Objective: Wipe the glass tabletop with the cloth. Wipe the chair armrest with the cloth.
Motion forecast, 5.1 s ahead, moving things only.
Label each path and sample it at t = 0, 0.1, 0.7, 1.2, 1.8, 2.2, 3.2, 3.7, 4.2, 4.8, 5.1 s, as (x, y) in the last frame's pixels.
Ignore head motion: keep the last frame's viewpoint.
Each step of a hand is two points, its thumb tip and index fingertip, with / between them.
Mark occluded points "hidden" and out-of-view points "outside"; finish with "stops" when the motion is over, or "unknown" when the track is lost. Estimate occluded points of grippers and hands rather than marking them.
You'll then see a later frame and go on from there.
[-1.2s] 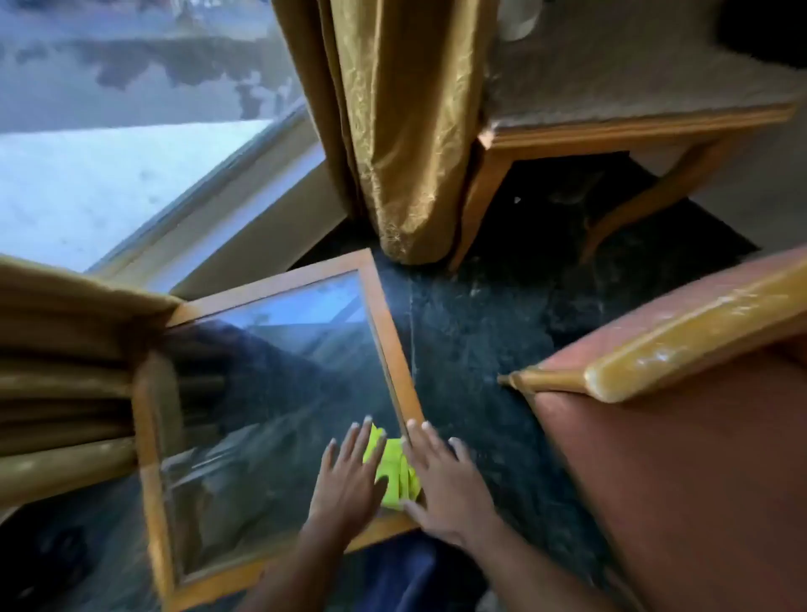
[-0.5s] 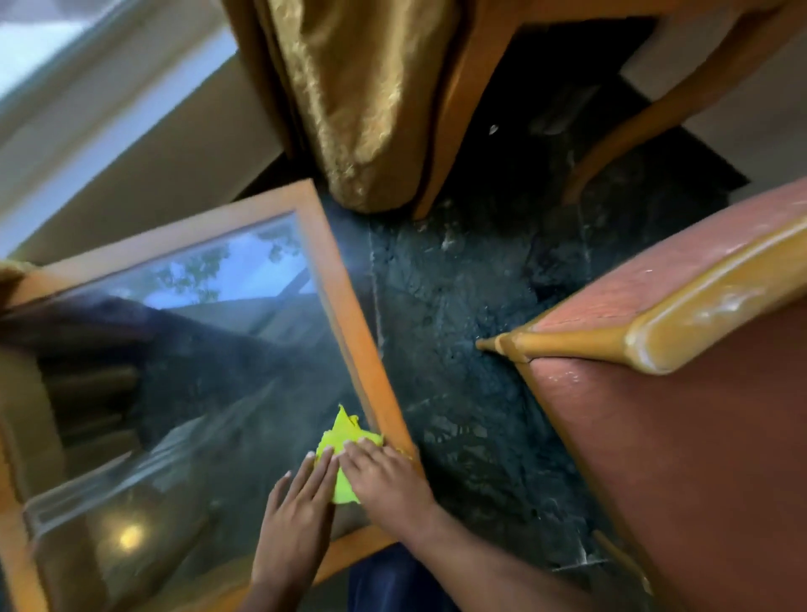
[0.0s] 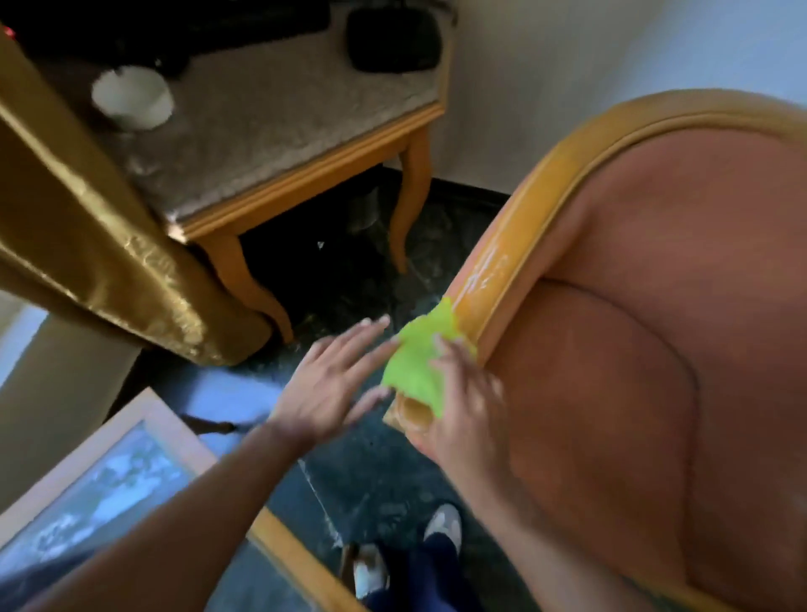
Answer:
yellow-green cloth: (426, 360) (490, 303) (487, 275) (476, 295) (434, 374) (492, 302) (489, 290) (501, 278) (412, 431) outside outside
left hand: (390, 388)/(395, 340) (445, 311)/(443, 259) (546, 216)/(559, 175) (540, 228)/(549, 181) (525, 247)/(535, 197) (525, 246)/(536, 196) (513, 225)/(538, 195) (521, 232)/(538, 196) (524, 259)/(533, 210) (778, 445)/(787, 395) outside
right hand: (425, 396)/(434, 351) (495, 340)/(506, 290) (460, 305)/(463, 285) (449, 318)/(452, 293) (408, 402)/(417, 369) (465, 325)/(475, 298) (461, 313)/(475, 282) (468, 300)/(491, 270) (407, 476)/(395, 444) outside outside

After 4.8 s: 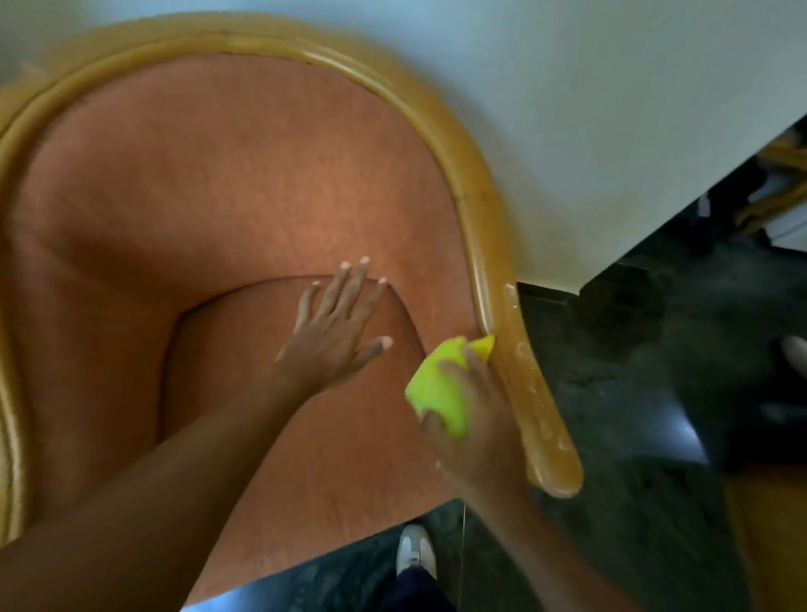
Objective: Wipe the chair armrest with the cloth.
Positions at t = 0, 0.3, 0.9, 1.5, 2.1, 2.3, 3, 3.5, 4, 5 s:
yellow-green cloth: (445, 384) (506, 265) (528, 356) (563, 447) (520, 344) (552, 435) (550, 429) (502, 271) (565, 433) outside
left hand: (388, 339)/(377, 284) (502, 227)/(498, 195) (512, 240)/(514, 205) (514, 239)/(514, 211) (513, 237)/(515, 211) (512, 236)/(515, 211) (510, 240)/(515, 210) (525, 234)/(513, 216) (529, 272)/(522, 231) outside
right hand: (428, 409)/(440, 361) (484, 283)/(503, 248) (500, 387)/(521, 337) (536, 476)/(552, 433) (496, 375)/(516, 327) (523, 477)/(548, 419) (520, 463)/(546, 412) (471, 297)/(501, 253) (548, 460)/(569, 410) outside

